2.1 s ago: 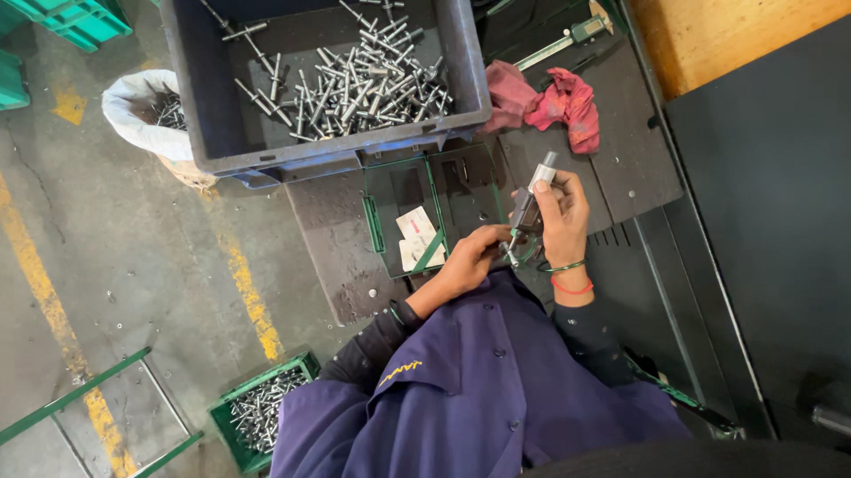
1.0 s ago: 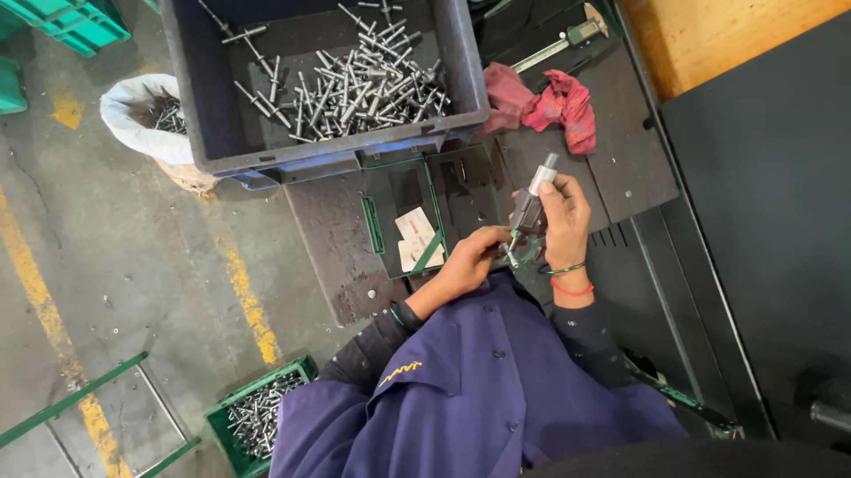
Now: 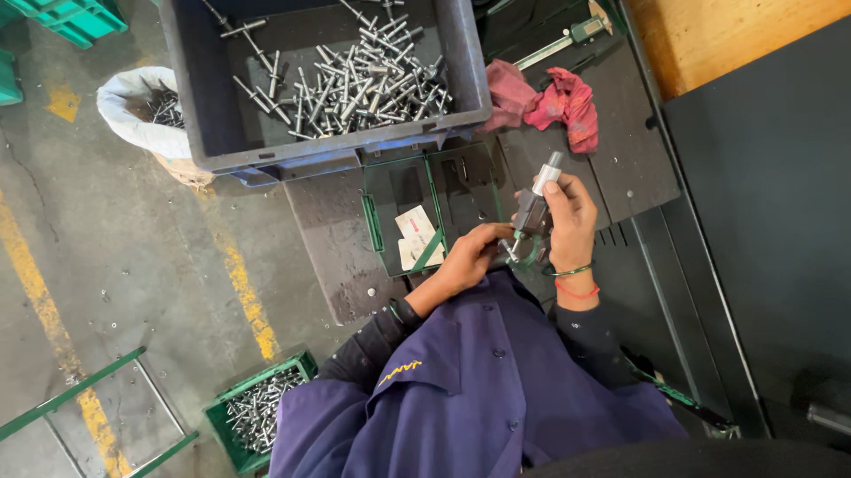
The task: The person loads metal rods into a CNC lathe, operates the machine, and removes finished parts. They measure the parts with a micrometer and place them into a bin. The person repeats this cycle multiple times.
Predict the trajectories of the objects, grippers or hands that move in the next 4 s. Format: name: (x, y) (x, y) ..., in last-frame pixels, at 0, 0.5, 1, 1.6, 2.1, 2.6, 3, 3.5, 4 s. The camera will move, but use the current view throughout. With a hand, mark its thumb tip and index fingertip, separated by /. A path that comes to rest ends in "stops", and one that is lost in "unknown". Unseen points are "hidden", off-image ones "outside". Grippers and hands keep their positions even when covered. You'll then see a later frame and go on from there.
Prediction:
digital micrometer: (533, 207) (533, 207) (531, 208) (529, 209) (529, 210) (537, 209) (539, 180) (515, 183) hidden
shiny machined metal pin: (509, 250) (510, 249) (508, 249) (507, 250) (507, 250) (505, 248) (431, 151) hidden hidden
left hand: (492, 252)/(510, 235) (489, 251)/(511, 233) (490, 250)/(508, 233) (487, 250)/(508, 234) (488, 249)/(509, 234) (485, 249)/(507, 233) (413, 172)/(414, 148) (316, 104)/(298, 91) unknown
right hand: (551, 184)/(539, 182) (551, 183)/(546, 178) (548, 185)/(544, 178) (547, 188)/(540, 183) (545, 188)/(541, 185) (564, 184)/(544, 183) (545, 148)/(547, 150) (540, 252)/(546, 241) outside

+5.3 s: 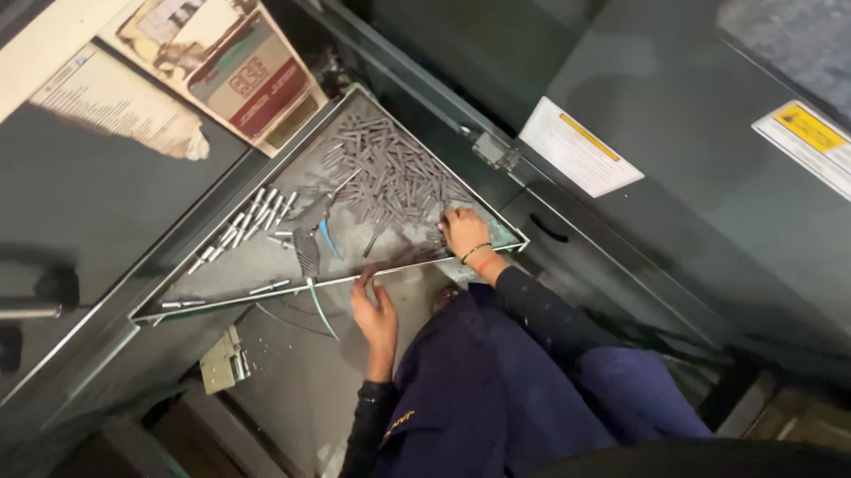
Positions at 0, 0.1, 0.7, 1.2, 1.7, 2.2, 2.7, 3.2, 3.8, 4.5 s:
dark raw metal rod: hidden hidden (447, 218) (586, 326) (666, 331) (650, 356) (638, 376) outside outside outside
gray sliding lathe door with window: (785, 119) (785, 119) (785, 119) (785, 119) outside outside outside outside outside outside
left hand: (378, 280)/(371, 268) (377, 289)/(368, 277) (429, 229)/(429, 216) (660, 243)/(674, 238) outside outside outside outside/(849, 67) outside outside
right hand: (438, 224)/(444, 214) (437, 223)/(445, 209) (444, 231)/(444, 207) (584, 316)/(590, 312) (663, 330)/(676, 321) (648, 346)/(665, 341) (633, 359)/(655, 362) outside outside outside

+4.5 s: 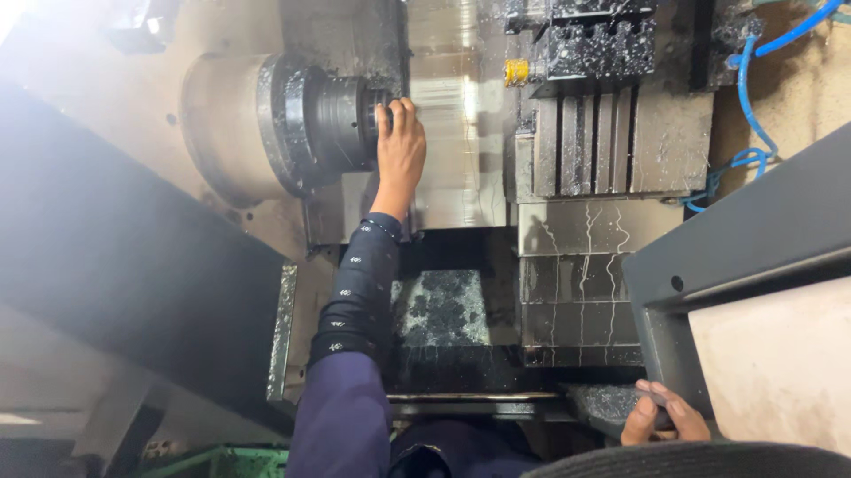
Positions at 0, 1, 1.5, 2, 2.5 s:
dark raw metal rod: (652, 396) (552, 357) (434, 132) (421, 117) (421, 128)
gray sliding lathe door with window: (106, 285) (106, 285) (39, 291) (34, 289) (56, 275)
shiny machined metal pin: (400, 106) (302, 319) outside outside hidden
left hand: (415, 130)/(408, 115) (326, 311)/(317, 302) (37, 427)/outside (35, 409)/outside (41, 415)/outside
right hand: (650, 396)/(681, 403) (547, 353)/(563, 342) (425, 129)/(439, 117) (424, 112)/(422, 100) (425, 138)/(420, 114)

